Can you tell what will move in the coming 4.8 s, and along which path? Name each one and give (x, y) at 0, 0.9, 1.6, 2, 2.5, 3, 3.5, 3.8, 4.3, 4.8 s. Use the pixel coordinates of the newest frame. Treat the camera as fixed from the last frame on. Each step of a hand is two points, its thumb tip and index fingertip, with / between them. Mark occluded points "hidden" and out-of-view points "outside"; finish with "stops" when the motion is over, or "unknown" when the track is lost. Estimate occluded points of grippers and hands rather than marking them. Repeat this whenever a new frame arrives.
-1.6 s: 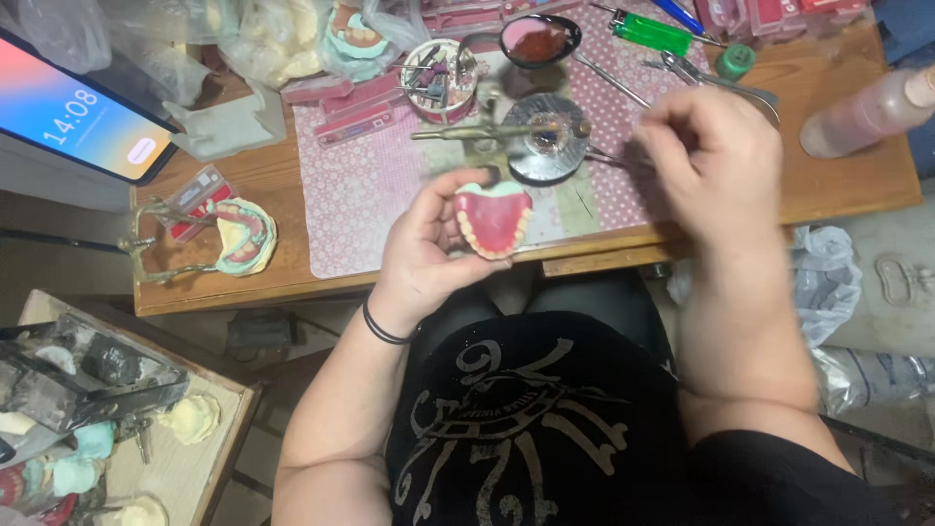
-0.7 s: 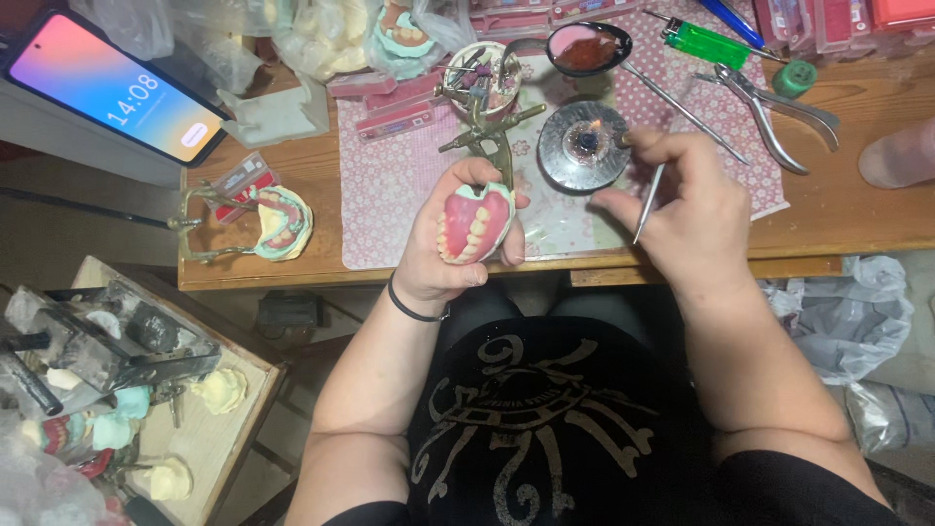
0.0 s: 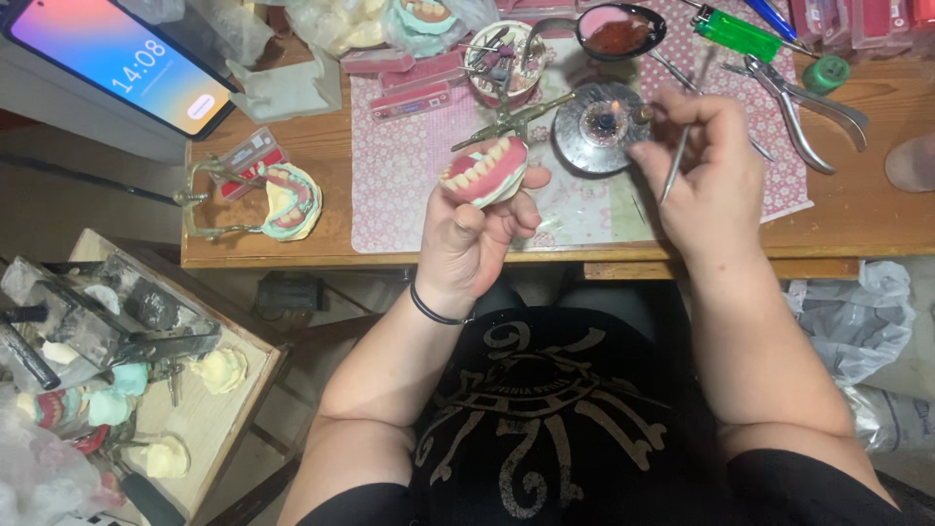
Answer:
pink wax denture on a cast with brass articulator arm: (486, 169) (466, 147) (489, 163) (490, 171) (488, 177) (496, 181) (491, 179) (509, 156) (519, 166) (523, 171)
metal wax spatula: (685, 131) (699, 125) (706, 131) (708, 135) (709, 137) (709, 137) (745, 92) (728, 65) (698, 120) (635, 172)
left hand: (468, 220)/(505, 148) (507, 187)/(476, 118) (509, 192)/(509, 164) (507, 207)/(516, 165) (532, 224)/(479, 147) (501, 204)/(483, 142) (515, 220)/(486, 144) (530, 181)/(494, 117) (530, 188)/(520, 124) (522, 195)/(520, 126)
right hand: (632, 144)/(674, 116) (708, 104)/(685, 112) (710, 113)/(692, 117) (714, 115)/(694, 120) (716, 117)/(696, 124) (713, 121)/(696, 125) (740, 69)/(734, 83) (732, 41)/(718, 49) (712, 103)/(692, 113) (641, 168)/(633, 163)

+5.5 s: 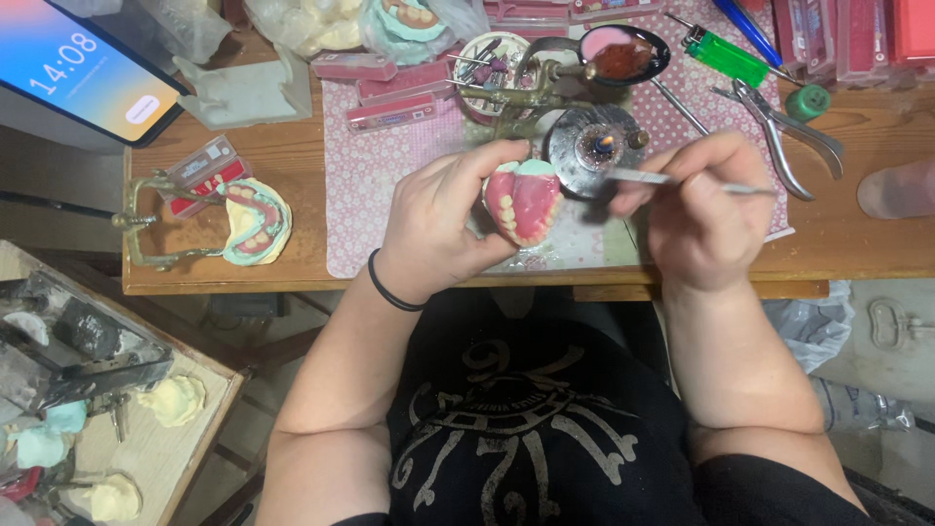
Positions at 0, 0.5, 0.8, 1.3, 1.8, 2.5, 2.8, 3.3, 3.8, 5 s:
metal wax spatula: (675, 181) (726, 102) (661, 177) (644, 187) (661, 194) (727, 101) (710, 147) (641, 208) (653, 212) (708, 159)
left hand: (533, 223)/(520, 152) (528, 218)/(513, 148) (532, 221)/(515, 149) (520, 223)/(516, 142) (526, 225)/(510, 150) (528, 220)/(507, 147) (529, 219)/(510, 147) (534, 223)/(510, 150) (532, 224)/(511, 150) (529, 213)/(503, 145)
right hand: (686, 173)/(675, 176) (748, 87)/(730, 89) (681, 176)/(659, 174) (668, 193)/(641, 182) (676, 194)/(657, 187) (742, 89)/(725, 87) (729, 134)/(702, 139) (653, 216)/(637, 198) (663, 217)/(647, 207) (714, 137)/(696, 144)

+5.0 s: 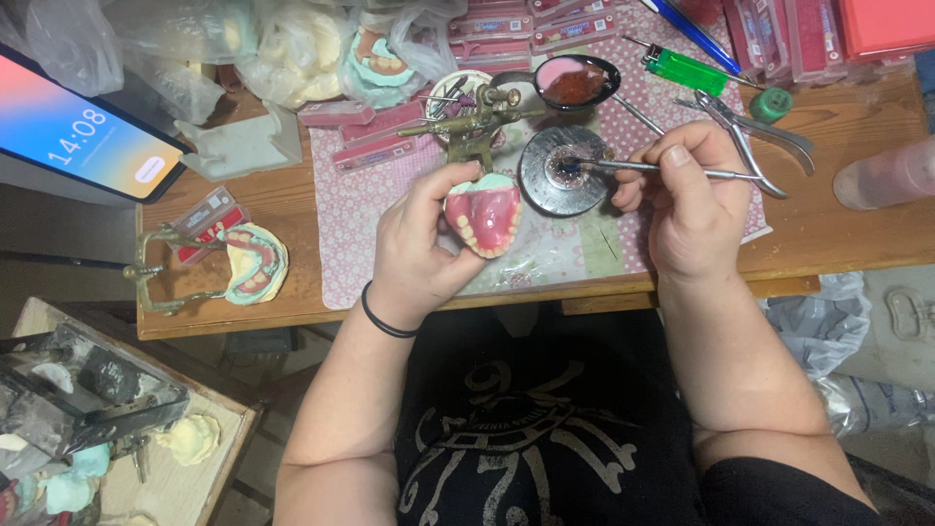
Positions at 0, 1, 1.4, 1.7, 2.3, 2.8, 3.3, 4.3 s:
metal wax spatula: (669, 169) (618, 213) (622, 212) (621, 208) (602, 234) (676, 116) (596, 197) (639, 183)
left hand: (503, 235)/(469, 174) (504, 234)/(477, 168) (505, 236)/(477, 172) (506, 238)/(476, 172) (504, 239)/(477, 173) (501, 242)/(473, 175) (507, 255)/(482, 180) (501, 257)/(486, 183)
right hand: (671, 148)/(658, 156) (623, 205)/(592, 210) (623, 208)/(589, 209) (635, 208)/(604, 206) (601, 238)/(577, 232) (676, 97)/(665, 103) (605, 183)/(590, 185) (645, 169)/(629, 178)

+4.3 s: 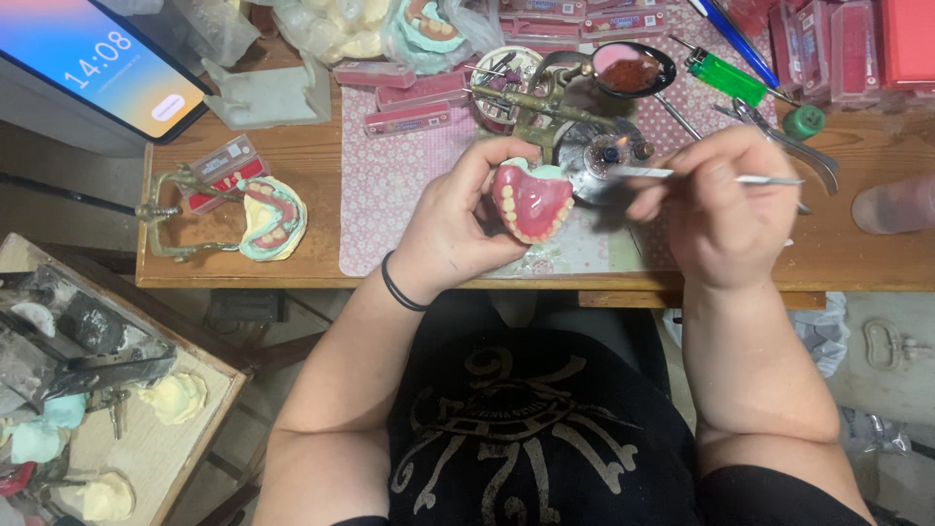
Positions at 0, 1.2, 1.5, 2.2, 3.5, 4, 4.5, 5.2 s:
metal wax spatula: (692, 175) (649, 223) (663, 221) (652, 215) (732, 144) (640, 208) (654, 199) (734, 120)
right hand: (702, 160)/(680, 169) (652, 226)/(621, 222) (659, 227)/(628, 220) (653, 223)/(627, 215) (748, 133)/(712, 126) (652, 213)/(622, 203) (665, 205)/(636, 195) (755, 107)/(728, 106)

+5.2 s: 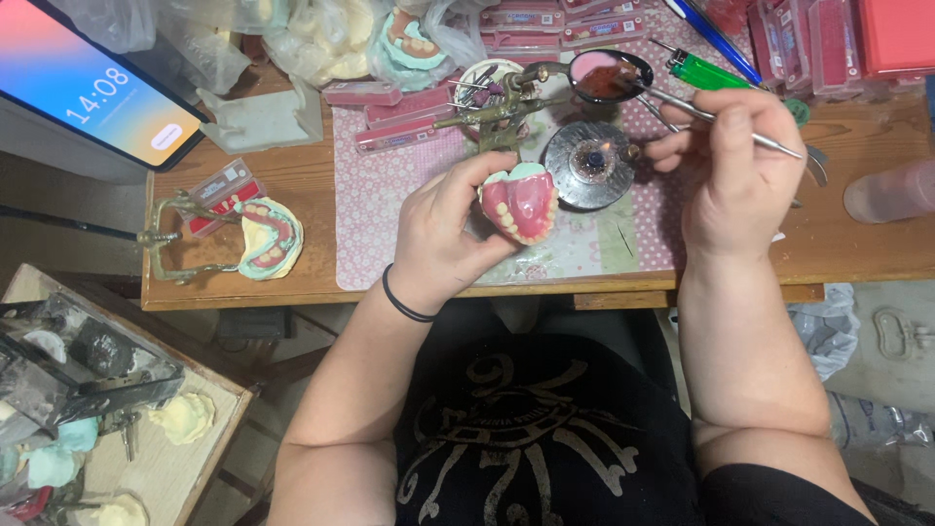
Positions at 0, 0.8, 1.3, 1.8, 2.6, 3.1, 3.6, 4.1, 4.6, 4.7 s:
metal wax spatula: (713, 118) (643, 219) (635, 236) (610, 252) (680, 172) (685, 178) (685, 181) (689, 181) (651, 237) (625, 250)
left hand: (530, 227)/(507, 162) (532, 224)/(511, 163) (528, 223)/(503, 166) (528, 223)/(497, 166) (511, 227)/(486, 169) (514, 224)/(483, 176) (513, 221)/(484, 176) (518, 224)/(483, 177) (519, 225)/(489, 177) (520, 224)/(491, 178)
right hand: (731, 105)/(707, 105) (648, 224)/(624, 214) (642, 247)/(618, 234) (605, 281)/(586, 250) (683, 150)/(675, 163) (690, 154)/(674, 159) (686, 159)/(674, 163) (687, 159)/(676, 165) (654, 239)/(626, 233) (624, 255)/(596, 244)

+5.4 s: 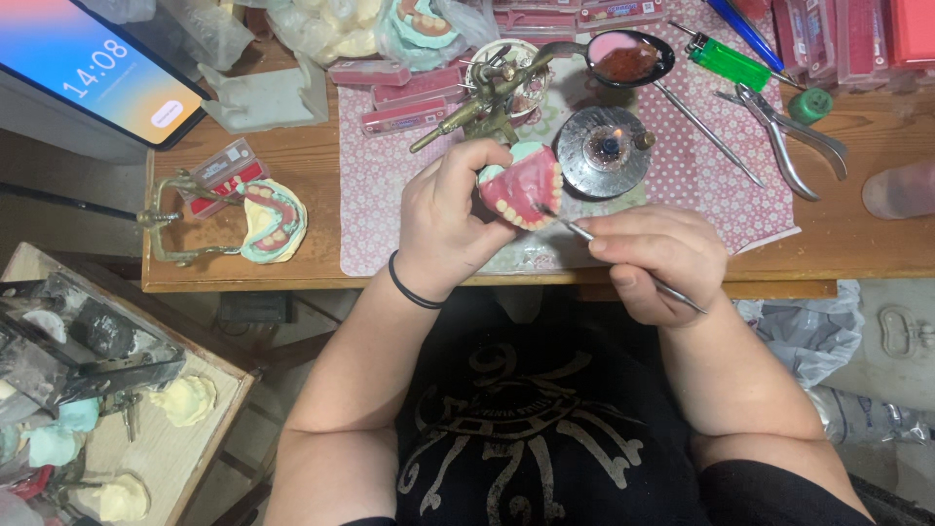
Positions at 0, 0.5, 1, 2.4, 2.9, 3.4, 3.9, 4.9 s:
pink wax denture on a cast with brass articulator arm: (522, 183) (522, 182) (523, 182) (532, 201) (559, 246) (526, 201) (526, 152) (541, 169)
metal wax spatula: (622, 259) (624, 263) (631, 266) (617, 181) (628, 209) (708, 172) (761, 135) (656, 180)
left hand: (533, 209)/(504, 160) (532, 208)/(502, 159) (534, 209)/(505, 161) (538, 243)/(498, 154) (516, 293)/(533, 155) (530, 254)/(511, 151) (547, 212)/(500, 113) (553, 213)/(526, 127)
right hand: (616, 272)/(591, 251) (619, 274)/(589, 255) (627, 273)/(598, 259) (511, 254)/(591, 207) (562, 277)/(608, 230) (694, 185)/(682, 121) (737, 121)/(738, 120) (677, 179)/(648, 170)

